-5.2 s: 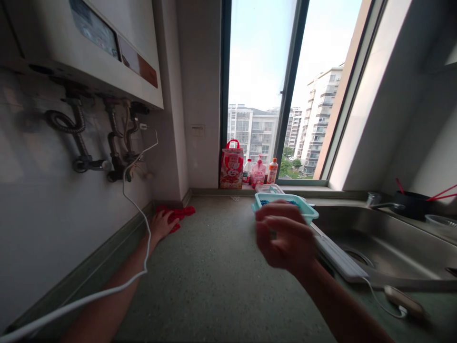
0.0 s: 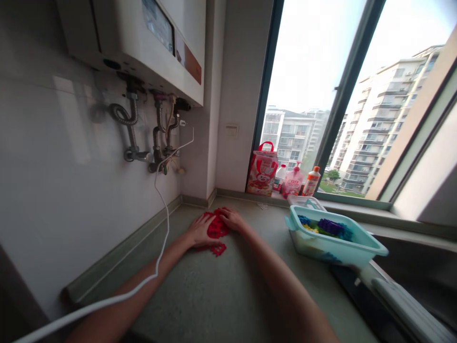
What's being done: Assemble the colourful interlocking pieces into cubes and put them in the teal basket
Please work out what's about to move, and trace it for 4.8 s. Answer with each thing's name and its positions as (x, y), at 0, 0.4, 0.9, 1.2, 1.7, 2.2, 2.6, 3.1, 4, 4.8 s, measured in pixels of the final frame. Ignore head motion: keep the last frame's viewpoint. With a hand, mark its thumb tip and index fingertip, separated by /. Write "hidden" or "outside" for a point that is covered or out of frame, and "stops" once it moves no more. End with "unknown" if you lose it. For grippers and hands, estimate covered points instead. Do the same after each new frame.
pile of red interlocking pieces: (217, 228) (244, 248) (240, 243) (247, 241) (253, 244) (244, 240) stops
stack of red interlocking pieces: hidden hidden (284, 279) (281, 259) (271, 252) (277, 265) (276, 264) (276, 264) (277, 263) (262, 278)
left hand: (221, 246)/(216, 216) (240, 264)/(245, 237) (233, 239)/(232, 230) (232, 264)/(223, 258) (241, 258)/(246, 255) (238, 258)/(237, 257) (244, 251)/(241, 251) (249, 285)/(238, 280) (244, 288)/(233, 268) (259, 294)/(256, 268)
right hand: (220, 216)/(216, 213) (259, 249)/(253, 239) (289, 293)/(279, 269) (282, 270)/(277, 258) (267, 257)/(267, 251) (276, 273)/(271, 261) (277, 273)/(271, 261) (277, 273)/(272, 261) (278, 274)/(276, 259) (267, 289)/(261, 276)

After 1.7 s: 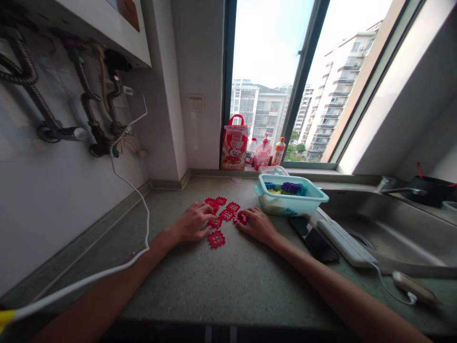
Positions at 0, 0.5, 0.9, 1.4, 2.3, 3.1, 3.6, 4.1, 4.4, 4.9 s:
pile of red interlocking pieces: (217, 212) (206, 211) stops
stack of red interlocking pieces: (241, 218) (245, 228) (245, 227) (245, 227) (246, 226) (232, 240) (231, 241) (239, 235) (240, 234) (245, 223)
stack of red interlocking pieces: hidden hidden hidden hidden hidden hidden hidden (180, 212) (187, 222) (206, 235)
left hand: (213, 228)/(218, 225) (211, 229)/(210, 228) (213, 222)/(212, 222) (219, 248)/(209, 247) (216, 252)/(205, 238) (229, 254)/(227, 234) (184, 220)/(189, 208) (182, 220)/(178, 216) (188, 230)/(181, 224) (205, 242)/(203, 233)
right hand: (237, 223)/(238, 218) (245, 234)/(241, 226) (245, 234)/(241, 225) (245, 234)/(241, 225) (247, 234)/(245, 223) (236, 248)/(230, 239) (235, 251)/(230, 239) (240, 243)/(237, 233) (241, 241)/(240, 231) (247, 230)/(245, 221)

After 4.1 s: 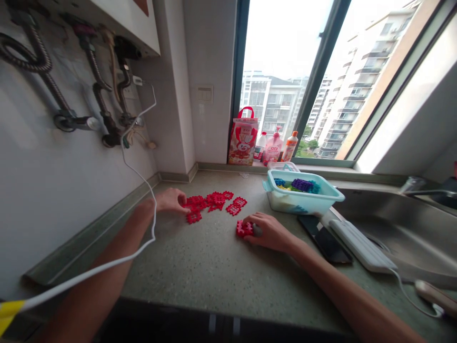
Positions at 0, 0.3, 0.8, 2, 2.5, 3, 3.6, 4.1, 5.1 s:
stack of red interlocking pieces: (245, 229) (246, 228) (252, 217) (323, 187) hidden hidden hidden hidden hidden
stack of red interlocking pieces: (187, 203) (194, 213) (212, 227) (231, 226) (231, 229) (237, 231) (242, 225) (245, 223) (282, 186)
left hand: (189, 211)/(185, 207) (195, 221)/(188, 215) (211, 234)/(209, 225) (230, 234)/(227, 222) (231, 237)/(230, 224) (228, 222)/(234, 211) (226, 232)/(235, 219) (234, 218)/(244, 210) (200, 205)/(201, 198)
right hand: (246, 237)/(243, 227) (247, 235)/(246, 225) (253, 224)/(252, 216) (315, 187)/(323, 186) (256, 221)/(250, 210) (244, 237)/(239, 231) (247, 231)/(243, 225) (251, 229)/(247, 221) (285, 196)/(284, 189)

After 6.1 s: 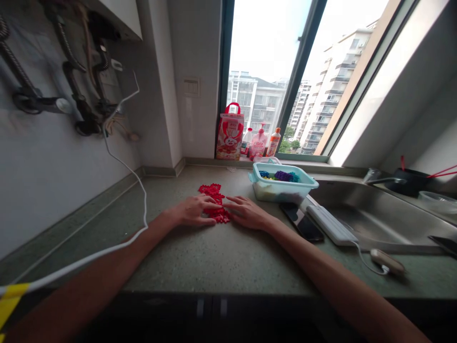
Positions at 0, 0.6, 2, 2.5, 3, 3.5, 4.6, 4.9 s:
pile of red interlocking pieces: (214, 200) (212, 191) (212, 191) (212, 191) (212, 191) (212, 191) (215, 193) (221, 196)
stack of red interlocking pieces: (221, 217) (222, 215) (221, 214) (220, 214) (220, 212) (224, 212) (298, 170) (300, 179)
left hand: (216, 223)/(223, 209) (219, 218)/(222, 210) (217, 220)/(220, 207) (218, 221)/(221, 209) (214, 214)/(211, 204) (220, 222)/(223, 201) (212, 202)/(219, 196) (215, 203)/(221, 200)
right hand: (231, 215)/(222, 206) (228, 222)/(225, 210) (231, 221)/(228, 213) (230, 222)/(225, 217) (232, 221)/(227, 215) (230, 216)/(227, 208) (293, 173)/(298, 168) (293, 177)/(301, 175)

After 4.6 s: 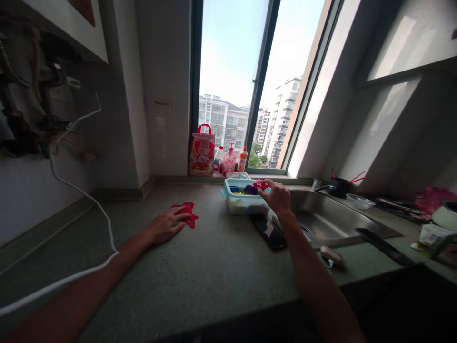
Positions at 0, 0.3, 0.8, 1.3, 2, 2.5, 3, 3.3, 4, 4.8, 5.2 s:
pile of red interlocking pieces: (187, 213) (193, 216) (195, 224) (201, 222) (189, 240) (190, 240) (198, 244) (206, 233) (205, 237) stops
left hand: (184, 223)/(191, 216) (188, 224)/(194, 220) (193, 233)/(200, 218) (182, 214)/(186, 211) (182, 218)/(180, 224) (170, 226)/(170, 220) (168, 233)/(170, 228) (178, 250)/(187, 240) (174, 244)/(177, 236) (201, 249)/(204, 224) (203, 249)/(203, 232)
right hand: (258, 187)/(262, 183) (259, 191)/(265, 189) (200, 237)/(202, 223) (210, 226)/(206, 218) (197, 248)/(192, 238) (188, 249)/(192, 238) (202, 253)/(199, 240) (208, 238)/(206, 225) (207, 246)/(203, 234) (229, 227)/(223, 216) (220, 235)/(217, 224)

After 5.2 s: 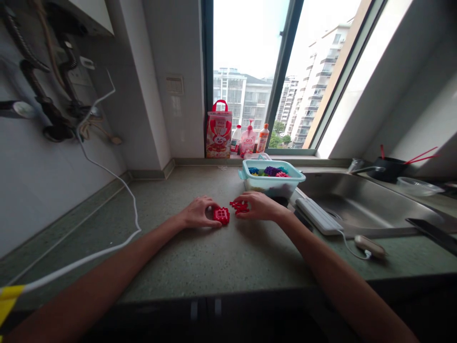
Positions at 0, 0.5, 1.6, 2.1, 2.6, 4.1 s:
pile of red interlocking pieces: (221, 216) (222, 216) (209, 209) (217, 210) (216, 213) (264, 172)
left hand: (222, 227)/(221, 212) (218, 224)/(209, 222) (208, 217)/(205, 207) (218, 221)/(212, 213) (200, 210)/(203, 193) (195, 192)/(199, 190)
right hand: (238, 216)/(235, 205) (227, 225)/(235, 222) (243, 214)/(237, 201) (224, 212)/(219, 202) (221, 219)/(211, 194) (265, 154)/(263, 142)

